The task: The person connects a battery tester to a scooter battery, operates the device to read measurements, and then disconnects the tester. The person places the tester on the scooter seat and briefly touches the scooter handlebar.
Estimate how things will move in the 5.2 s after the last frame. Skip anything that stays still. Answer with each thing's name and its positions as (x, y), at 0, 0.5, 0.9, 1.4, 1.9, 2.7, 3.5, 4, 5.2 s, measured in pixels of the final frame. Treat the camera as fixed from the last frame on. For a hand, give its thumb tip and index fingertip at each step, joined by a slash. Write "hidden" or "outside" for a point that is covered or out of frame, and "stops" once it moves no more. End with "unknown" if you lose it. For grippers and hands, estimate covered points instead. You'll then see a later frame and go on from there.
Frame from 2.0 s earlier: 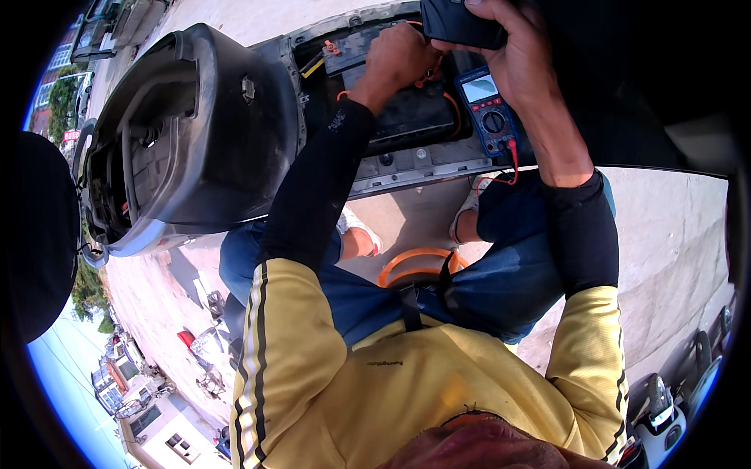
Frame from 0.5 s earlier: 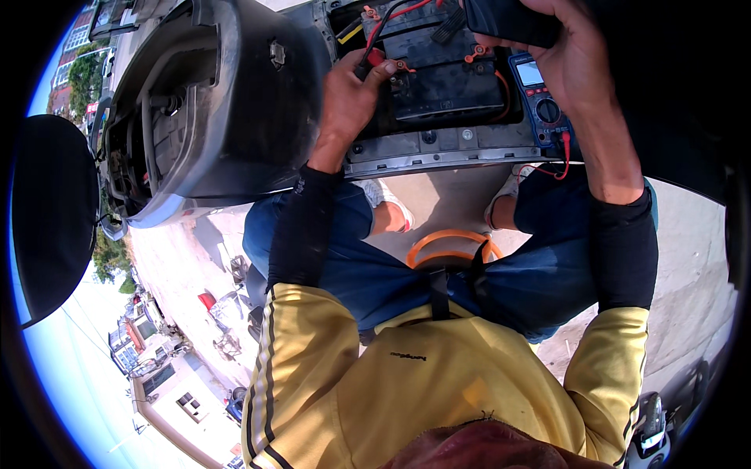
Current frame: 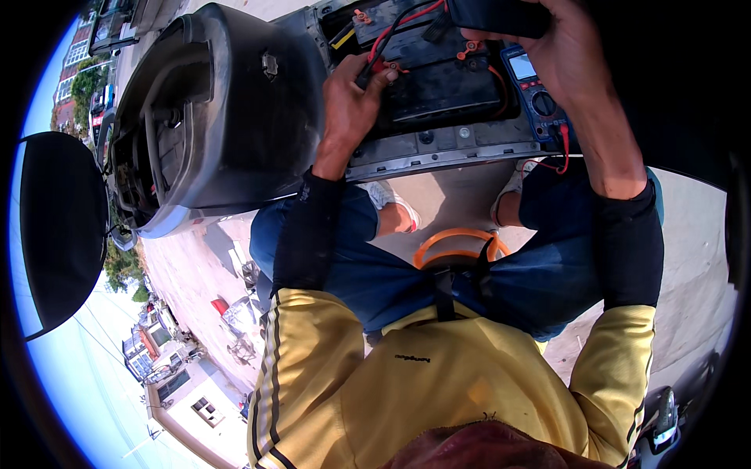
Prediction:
black handheld battery tester: (499, 15) (504, 19) (514, 24) (507, 15) (508, 10) (508, 7) (501, 11) (501, 15) (495, 8)
red alligator clamp: (379, 67) (382, 67) (383, 68) (396, 69) (414, 61) (380, 78) (373, 83) (369, 79) (408, 92)
black alligator clamp: (364, 76) (370, 77) (370, 83) (375, 80) (393, 71) hidden hidden hidden hidden
left hand: (395, 71)/(382, 63) (399, 71)/(385, 61) (397, 73)/(385, 67) (401, 75)/(378, 54) (409, 71)/(409, 41) (367, 97)/(363, 80) (359, 103)/(368, 68) (358, 100)/(362, 68) (381, 88)/(406, 67)

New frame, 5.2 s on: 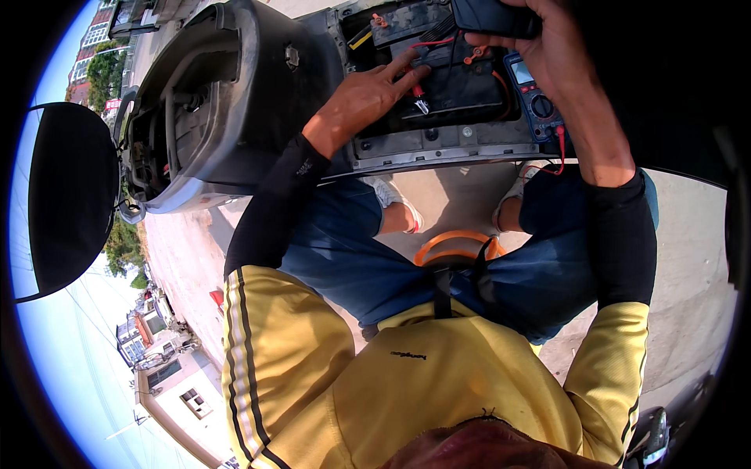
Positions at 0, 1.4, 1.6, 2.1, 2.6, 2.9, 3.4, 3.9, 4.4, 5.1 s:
black handheld battery tester: (495, 15) (496, 18) (497, 20) (493, 23) (498, 26) (496, 26) (496, 31) stops
red alligator clamp: (418, 93) (385, 58) (390, 56) (385, 57) (379, 68) (379, 67) (384, 63) (383, 64) (385, 62) (394, 58)
left hand: (392, 87)/(417, 69) (398, 69)/(392, 47) (398, 68)/(395, 44) (395, 64)/(388, 46) (389, 75)/(381, 56) (389, 76)/(383, 57) (391, 74)/(391, 54) (391, 78)/(395, 56) (390, 73)/(389, 51) (401, 72)/(401, 45)

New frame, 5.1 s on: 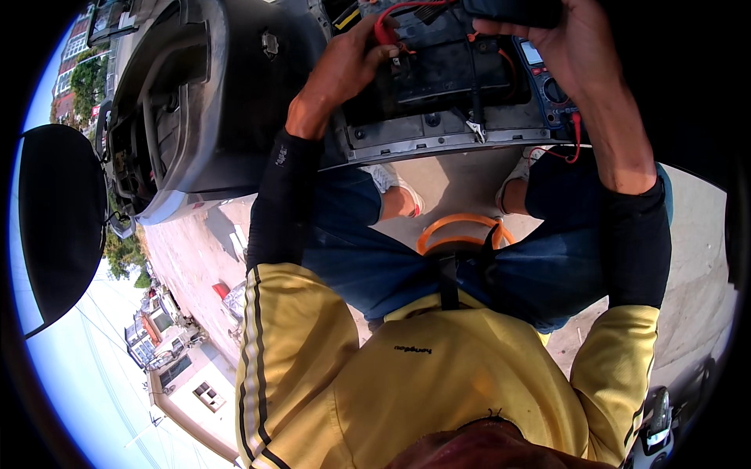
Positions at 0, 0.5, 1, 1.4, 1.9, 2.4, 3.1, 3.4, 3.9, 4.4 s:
black handheld battery tester: (510, 11) (505, 7) outside outside outside outside outside outside stops
black alligator clamp: (476, 116) (476, 116) (457, 72) (441, 41) (451, 39) (461, 38) (457, 25) (460, 21) (459, 22) (452, 23)
left hand: (395, 51)/(392, 22) (464, 126)/(426, 105) (466, 112)/(440, 90) (459, 54)/(441, 24) (446, 41)/(441, 19) (443, 33)/(448, 12) (459, 29)/(451, 1) (471, 28)/(469, 8) (477, 27)/(470, 12) (470, 28)/(453, 15)

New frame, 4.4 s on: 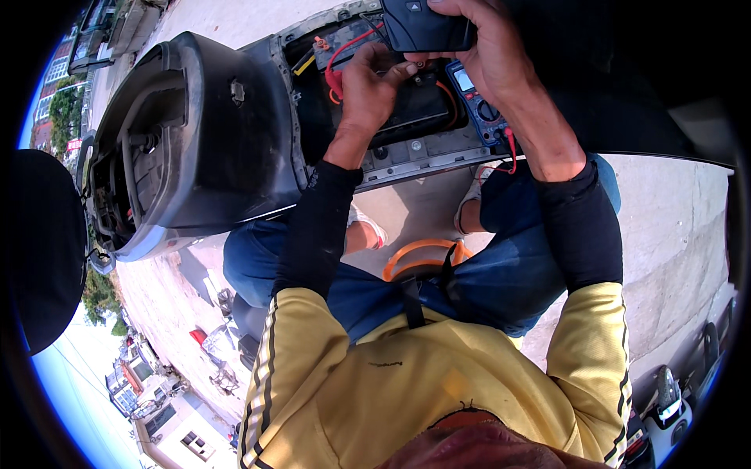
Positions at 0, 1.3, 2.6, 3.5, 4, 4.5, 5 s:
black handheld battery tester: (427, 20) (425, 13) (400, 24) (368, 64) (373, 66) (371, 69) (370, 72)
left hand: (412, 65)/(397, 54) (404, 92)/(390, 57) (390, 159)/(389, 124) (388, 153)/(351, 91) stops
right hand: outside (443, 8)/(429, 1) (431, 34)/(410, 21) (389, 84)/(387, 54) (390, 94)/(388, 61) stops

